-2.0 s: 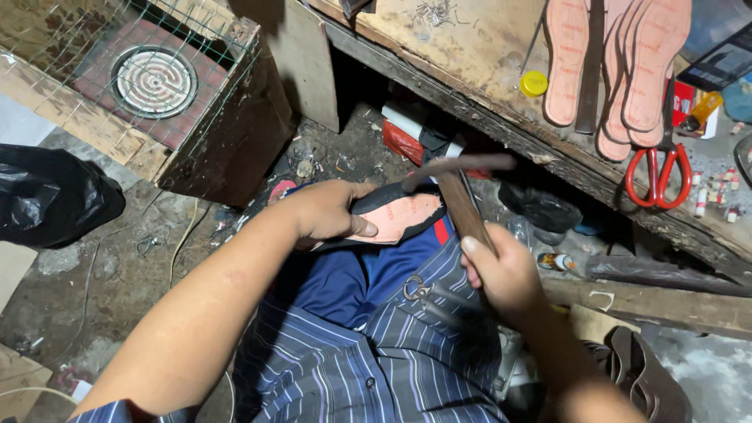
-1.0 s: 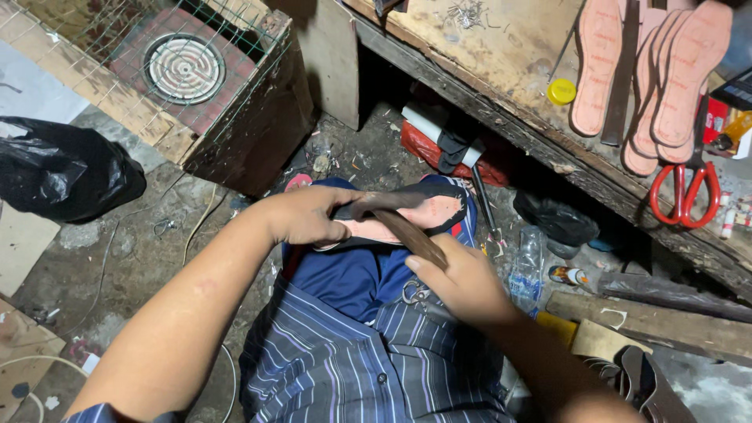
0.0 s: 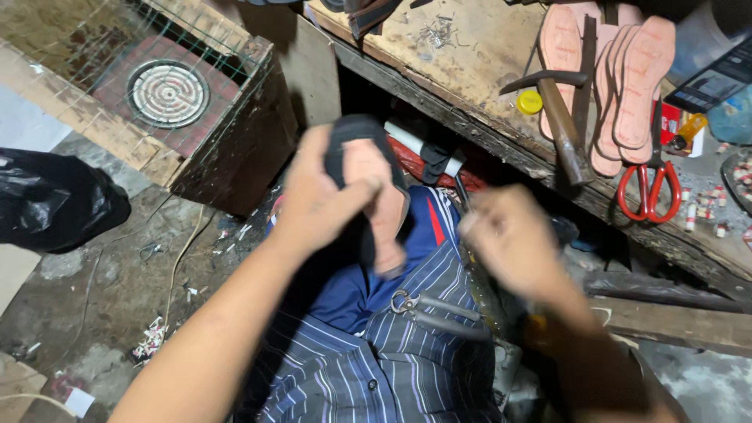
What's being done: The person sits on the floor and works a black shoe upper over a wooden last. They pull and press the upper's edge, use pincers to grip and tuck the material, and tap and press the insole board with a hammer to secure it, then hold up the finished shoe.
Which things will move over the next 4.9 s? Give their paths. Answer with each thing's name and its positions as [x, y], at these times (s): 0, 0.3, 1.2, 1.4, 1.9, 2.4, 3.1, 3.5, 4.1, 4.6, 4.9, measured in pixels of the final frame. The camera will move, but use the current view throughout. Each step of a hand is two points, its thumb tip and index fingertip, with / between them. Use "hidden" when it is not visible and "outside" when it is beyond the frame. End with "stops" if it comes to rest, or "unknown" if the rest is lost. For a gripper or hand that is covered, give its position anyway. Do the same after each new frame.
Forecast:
black shoe on a wooden last: [374, 188] [340, 237] [359, 225] [354, 230] [343, 222] [353, 229] [356, 233] [359, 228] [363, 218] [365, 220] [373, 217]
metal pincers: [435, 313] [426, 307] [371, 266] [370, 271] [364, 275] [357, 267] [362, 277] [363, 268] [371, 257] [387, 283] [421, 317]
left hand: [368, 184]/[351, 142] [299, 249]/[285, 226] [337, 253]/[330, 223] [338, 269]/[330, 224] [339, 282]/[331, 227] [336, 277]/[341, 228] [336, 269]/[342, 234] [337, 258]/[335, 224] [346, 240]/[336, 217] [355, 238]/[341, 216] [369, 227]/[345, 203]
right hand: [473, 229]/[480, 208] [418, 329]/[429, 287] [370, 278]/[364, 252] [380, 283]/[372, 244] [374, 288]/[373, 263] [381, 279]/[376, 254] [378, 296]/[382, 280] [377, 278]/[379, 264] [369, 274]/[376, 258] [398, 304]/[397, 272] [427, 316]/[428, 276]

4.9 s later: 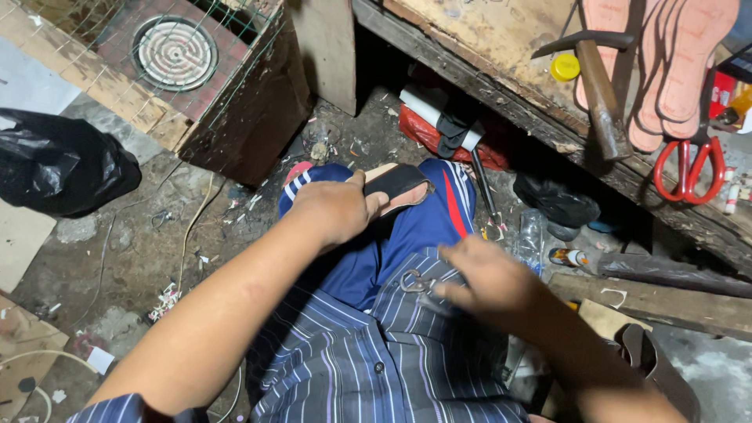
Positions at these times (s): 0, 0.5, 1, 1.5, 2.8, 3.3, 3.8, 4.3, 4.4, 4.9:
black shoe on a wooden last: [387, 189] [388, 188] [368, 212] [364, 220] [359, 193] [360, 195] [359, 199] [368, 190] [375, 184] [371, 174]
wooden-handled hammer: [599, 89] [596, 83] [462, 212] [414, 221] [424, 196] [385, 213] [405, 194] [457, 148] [523, 118] [615, 101]
left hand: [383, 199]/[357, 173] [392, 204]/[355, 188] [344, 241]/[349, 224] [349, 242]/[350, 224] [343, 228]/[337, 180] [343, 230]/[339, 183] [344, 232]/[340, 186] [340, 222]/[335, 176] [344, 213]/[348, 164] [358, 223]/[357, 159]
right hand: [441, 292]/[442, 251] [569, 119]/[609, 92] [462, 238]/[468, 220] [428, 260]/[436, 243] [442, 234]/[453, 183] [408, 247]/[411, 201] [430, 233]/[434, 182] [468, 183]/[479, 137] [523, 159]/[544, 110] [552, 168]/[562, 177]

